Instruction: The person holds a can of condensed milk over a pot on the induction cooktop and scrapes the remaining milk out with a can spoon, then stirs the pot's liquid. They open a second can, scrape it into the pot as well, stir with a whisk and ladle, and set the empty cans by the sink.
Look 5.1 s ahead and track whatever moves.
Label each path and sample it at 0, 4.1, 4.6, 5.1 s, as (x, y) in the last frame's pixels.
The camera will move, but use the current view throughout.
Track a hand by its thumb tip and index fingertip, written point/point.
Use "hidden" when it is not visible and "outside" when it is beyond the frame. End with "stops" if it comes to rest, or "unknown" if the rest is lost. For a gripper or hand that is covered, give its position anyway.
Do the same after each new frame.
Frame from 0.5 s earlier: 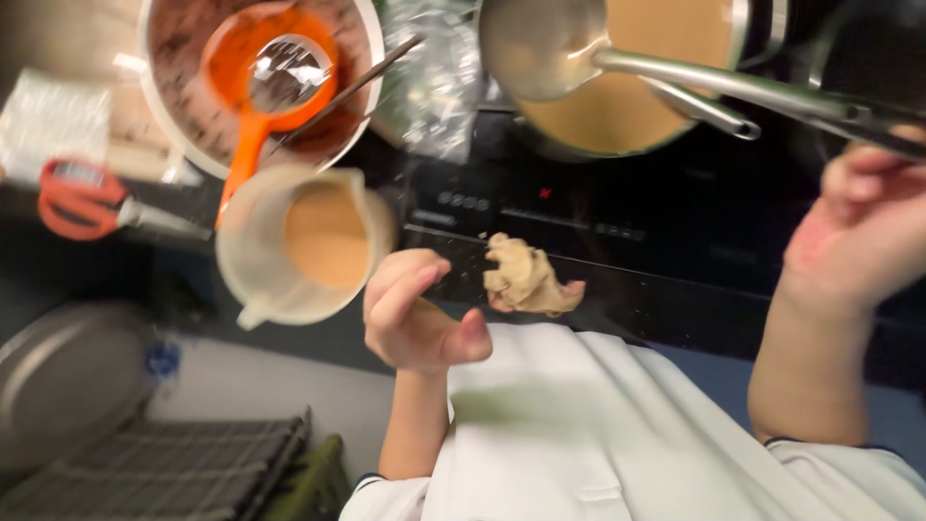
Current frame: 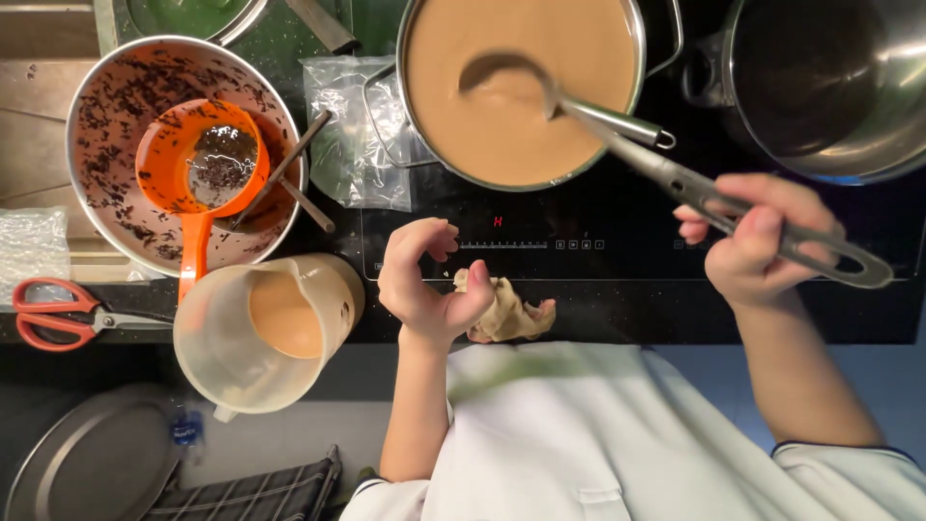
steel ladle: (651, 164) hidden hidden (697, 104)
left hand: (480, 255)/(439, 224) (439, 204)/(409, 183) (436, 200)/(406, 178) (443, 201)/(414, 179)

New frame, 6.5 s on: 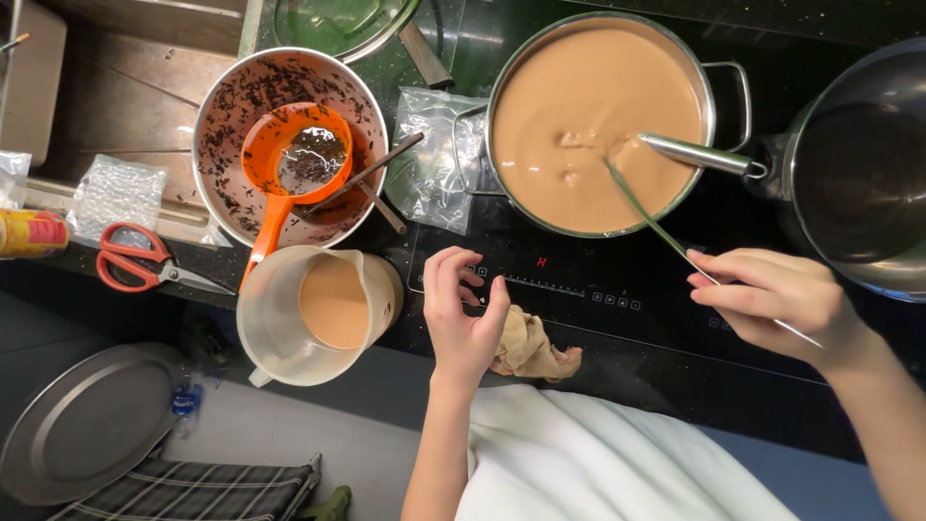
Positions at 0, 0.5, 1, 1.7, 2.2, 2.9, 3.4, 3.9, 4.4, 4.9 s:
steel ladle: (658, 229) (618, 228) (535, 192) (546, 167) (563, 175) (561, 180) (556, 181) (570, 209) (612, 224) (729, 177)
steel whisk: (692, 153) (692, 153) (677, 157) (719, 187) (650, 183) (676, 128) (694, 181) (705, 144) (692, 167) (692, 167)
left hand: (499, 280)/(478, 258) (671, 322)/(694, 285) (537, 222)/(533, 230) (556, 226)/(515, 244) (574, 252)/(530, 259) (572, 255)/(528, 265) (572, 251)/(525, 262) (587, 271)/(597, 279) (655, 312)/(681, 323) (536, 318)/(503, 269)
right hand: (699, 293)/(699, 284) (657, 293)/(655, 261) (708, 173)/(723, 151) (774, 182)/(768, 188) (671, 185)/(674, 181) (690, 139)/(697, 132) (746, 178)/(742, 185) (761, 153)/(807, 129) (619, 269)/(595, 245) (809, 156)/(786, 178)

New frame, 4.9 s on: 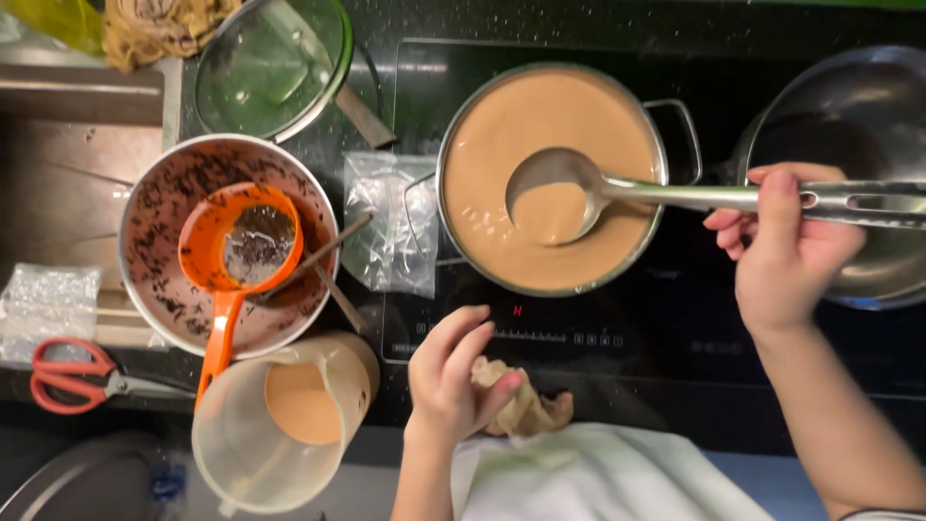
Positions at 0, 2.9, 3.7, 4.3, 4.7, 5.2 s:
steel ladle: (702, 197) (735, 224) (723, 250) (618, 278) hidden hidden
left hand: (525, 370)/(483, 326) (456, 332)/(444, 308) (489, 377)/(475, 360) (426, 500)/(411, 483) outside outside
right hand: (781, 173)/(759, 194) (900, 224)/(863, 209) (700, 220)/(688, 217) (582, 253)/(612, 230) (460, 413)/(479, 413) outside

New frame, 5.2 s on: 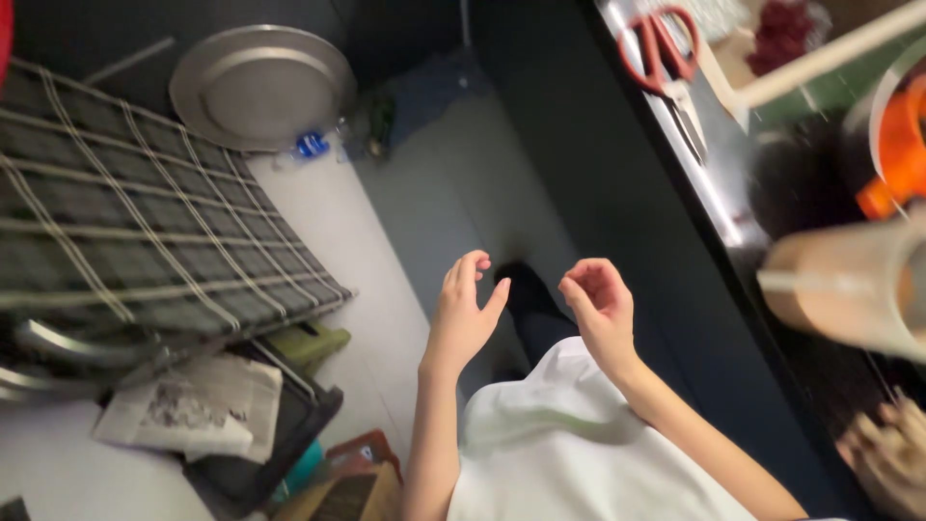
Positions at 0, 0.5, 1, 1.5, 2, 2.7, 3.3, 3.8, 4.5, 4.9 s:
yellow condensed milk can: hidden outside outside outside (695, 59) (844, 394) outside outside outside outside
left hand: (505, 281)/(487, 257) (487, 22)/outside outside outside (609, 148)/(695, 93) (737, 376)/(842, 390) outside outside outside outside
right hand: (564, 283)/(571, 276) (537, 95)/(541, 89) (514, 32)/(523, 28) (518, 90)/(527, 89) (552, 224)/(562, 221) (761, 422)/(778, 411) outside outside outside outside

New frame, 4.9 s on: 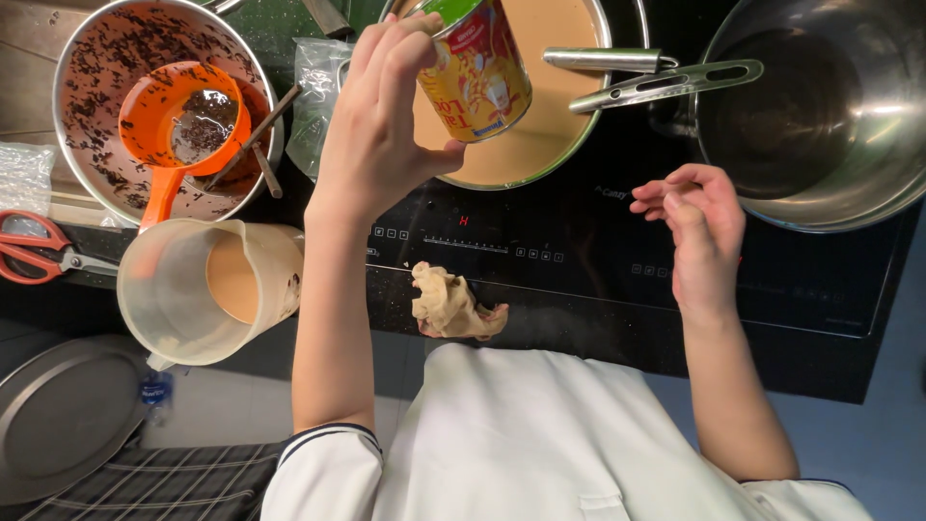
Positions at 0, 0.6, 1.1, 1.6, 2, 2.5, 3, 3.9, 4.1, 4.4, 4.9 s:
steel whisk: (599, 59) (599, 59) (599, 59) (560, 39) (579, 53) (650, 125) (654, 148) (653, 158) stops
yellow condensed milk can: (470, 68) (472, 70) (467, 72) (460, 73) (461, 73) (466, 70) (469, 73) (474, 76) (483, 75) (489, 78) (494, 79)
left hand: (457, 140)/(427, 51) (454, 145)/(425, 55) (453, 144)/(417, 58) (448, 143)/(408, 57) (450, 144)/(407, 58) (452, 135)/(407, 53) (457, 142)/(425, 58) (454, 148)/(433, 76) (454, 148)/(440, 77) (449, 141)/(442, 89) (458, 145)/(439, 82)
right hand: (674, 196)/(671, 178) (729, 129)/(763, 88) (655, 85)/(689, 76) (609, 30)/(630, 7) (669, 45)/(671, 35) (752, 148)/(763, 137) (753, 170)/(762, 160) (745, 174)/(754, 167) (746, 172)/(756, 164) (735, 173)/(748, 165) (735, 173)/(746, 166)

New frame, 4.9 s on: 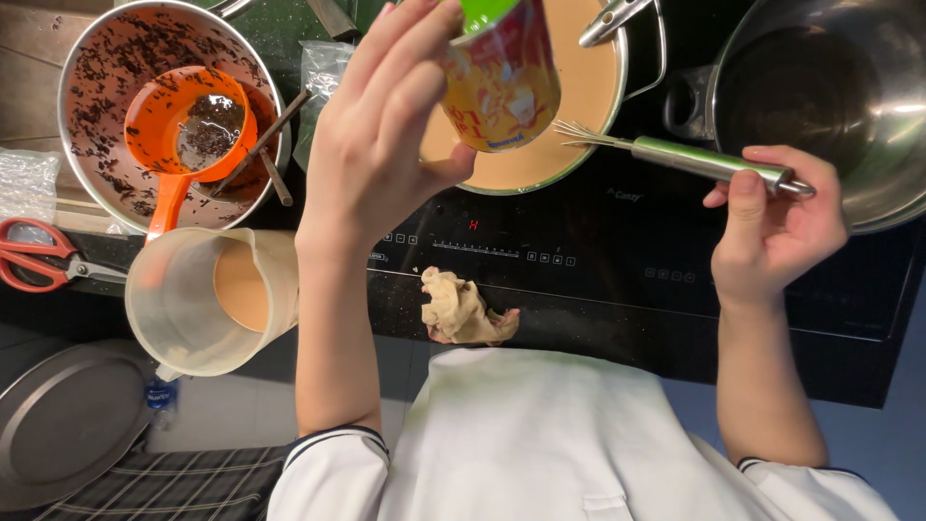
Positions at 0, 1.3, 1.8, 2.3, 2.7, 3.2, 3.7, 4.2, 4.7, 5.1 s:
steel whisk: (658, 152) (670, 146) (666, 149) (661, 150) (657, 150) (634, 176) (590, 217) (632, 173) (604, 194) (576, 233)
yellow condensed milk can: (496, 71) (481, 68) (481, 69) (477, 70) (481, 69) (471, 57) (439, 43) (435, 52) (444, 63) (438, 57)
left hand: (460, 139)/(441, 73) (470, 143)/(424, 32) (473, 145)/(428, 33) (471, 145)/(426, 34) (475, 140)/(432, 33) (475, 121)/(408, 30) (457, 90)/(347, 14) (449, 97)/(343, 27) (460, 110)/(364, 33) (458, 83)/(361, 34)
right hand: (743, 166)/(754, 160) (791, 190)/(803, 169) (783, 200)/(801, 174) (774, 193)/(790, 173) (772, 194)/(788, 171) (728, 224)/(759, 187) (630, 273)/(650, 255) (707, 234)/(741, 193) (667, 259)/(698, 226) (622, 320)/(640, 291)

